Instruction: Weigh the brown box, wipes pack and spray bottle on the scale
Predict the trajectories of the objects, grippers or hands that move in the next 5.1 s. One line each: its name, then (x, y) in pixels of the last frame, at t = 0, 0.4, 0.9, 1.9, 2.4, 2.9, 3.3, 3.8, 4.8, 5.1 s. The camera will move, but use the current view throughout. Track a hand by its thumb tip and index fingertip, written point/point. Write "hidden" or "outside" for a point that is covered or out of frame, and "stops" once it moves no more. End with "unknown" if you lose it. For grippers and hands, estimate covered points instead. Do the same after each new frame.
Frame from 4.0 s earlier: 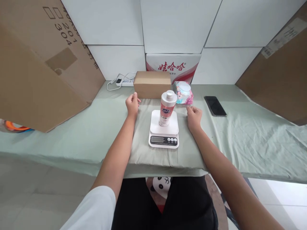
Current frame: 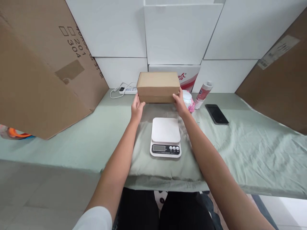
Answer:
small brown cardboard box: (158, 87) (170, 109) (170, 118) (170, 118) (155, 90) (157, 93) stops
colorful wet wipes pack: (189, 101) (189, 101) (189, 101) (189, 101) (189, 101) (189, 101) (184, 98) (186, 99) (166, 125) (163, 125)
left hand: (146, 102)/(139, 90) (148, 130)/(142, 116) (146, 138)/(140, 125) (146, 138)/(140, 124) (140, 102)/(137, 91) (142, 104)/(137, 95) (136, 102)/(129, 96) stops
right hand: (173, 94)/(175, 85) (188, 124)/(194, 111) (188, 134)/(193, 122) (196, 133)/(197, 116) (174, 90)/(173, 83) (177, 88)/(172, 85) (175, 100)/(185, 89) (187, 97)/(188, 94) (173, 134)/(167, 115) (166, 136)/(159, 114)

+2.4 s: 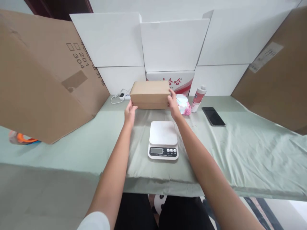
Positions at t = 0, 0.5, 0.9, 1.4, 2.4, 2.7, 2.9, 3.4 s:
colorful wet wipes pack: (183, 105) (183, 105) (178, 101) (181, 103) (162, 127) stops
left hand: (138, 107)/(135, 96) (140, 108)/(135, 100) (134, 106)/(128, 101) (134, 108)/(129, 102) stops
right hand: (169, 95)/(168, 88) (173, 92)/(168, 90) (171, 103)/(181, 93) (182, 100)/(184, 98) (169, 136)/(162, 118) (162, 138)/(155, 117) (161, 135)/(152, 117) (162, 135)/(153, 117)

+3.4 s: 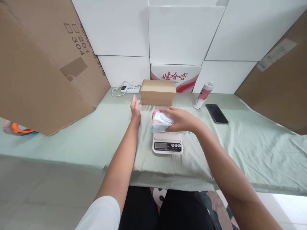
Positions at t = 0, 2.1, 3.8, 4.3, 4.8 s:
white bottle with pink label: (204, 95) hidden (205, 79) (204, 92) (204, 93)
colorful wet wipes pack: (166, 121) (205, 120) stops
left hand: (139, 100)/(134, 94) (144, 101)/(139, 93) (144, 99)/(139, 93) stops

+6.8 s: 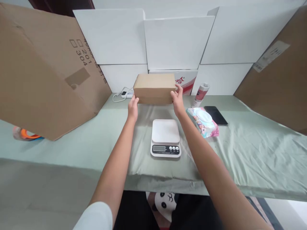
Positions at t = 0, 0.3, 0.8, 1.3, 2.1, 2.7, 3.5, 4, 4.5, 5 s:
small brown cardboard box: (155, 89) (154, 95) stops
colorful wet wipes pack: (203, 122) (203, 122) (203, 122) (196, 118) (160, 125) (164, 125) (165, 126) (160, 125) (186, 100) (184, 105)
right hand: (171, 89)/(174, 84) (168, 92)/(169, 93) (189, 112)/(199, 102) (194, 117)/(195, 113) (168, 133)/(157, 117) (173, 134)/(175, 114) (171, 136)/(171, 116) (156, 130)/(152, 114) (181, 93)/(187, 90) (181, 97)/(185, 97)

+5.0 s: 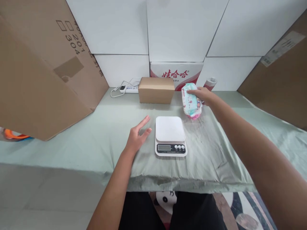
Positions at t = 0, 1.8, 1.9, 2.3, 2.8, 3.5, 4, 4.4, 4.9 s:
white bottle with pink label: (208, 86) (207, 89) (207, 87) (186, 110) (177, 114) stops
colorful wet wipes pack: (191, 101) (210, 120) stops
left hand: (152, 128)/(149, 116) (152, 127)/(150, 117) (152, 127)/(150, 117) (152, 126)/(150, 117) (152, 126)/(151, 117) (150, 124)/(149, 117) (149, 124)/(149, 127) (148, 123)/(145, 131) (148, 123)/(146, 127)
right hand: (187, 93)/(190, 93) (199, 94)/(204, 89) (199, 90)/(204, 85) (176, 114)/(182, 109) (169, 121)/(174, 116) (190, 113)/(184, 112) (187, 110)/(190, 121) stops

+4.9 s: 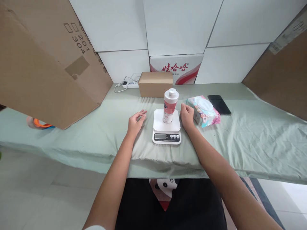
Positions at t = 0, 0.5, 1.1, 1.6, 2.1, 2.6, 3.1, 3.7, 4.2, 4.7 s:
white bottle with pink label: (170, 106) (170, 106) (170, 106) (170, 106) (170, 106) (170, 106) (170, 106) (193, 88) (213, 84) (212, 84)
right hand: (182, 102)/(185, 112) (182, 101)/(186, 112) (181, 101)/(186, 112) (181, 101)/(185, 112) (181, 102)/(185, 113) (182, 101)/(186, 112) (181, 102)/(185, 112) (178, 101)/(184, 96) (204, 95)/(210, 90) unknown

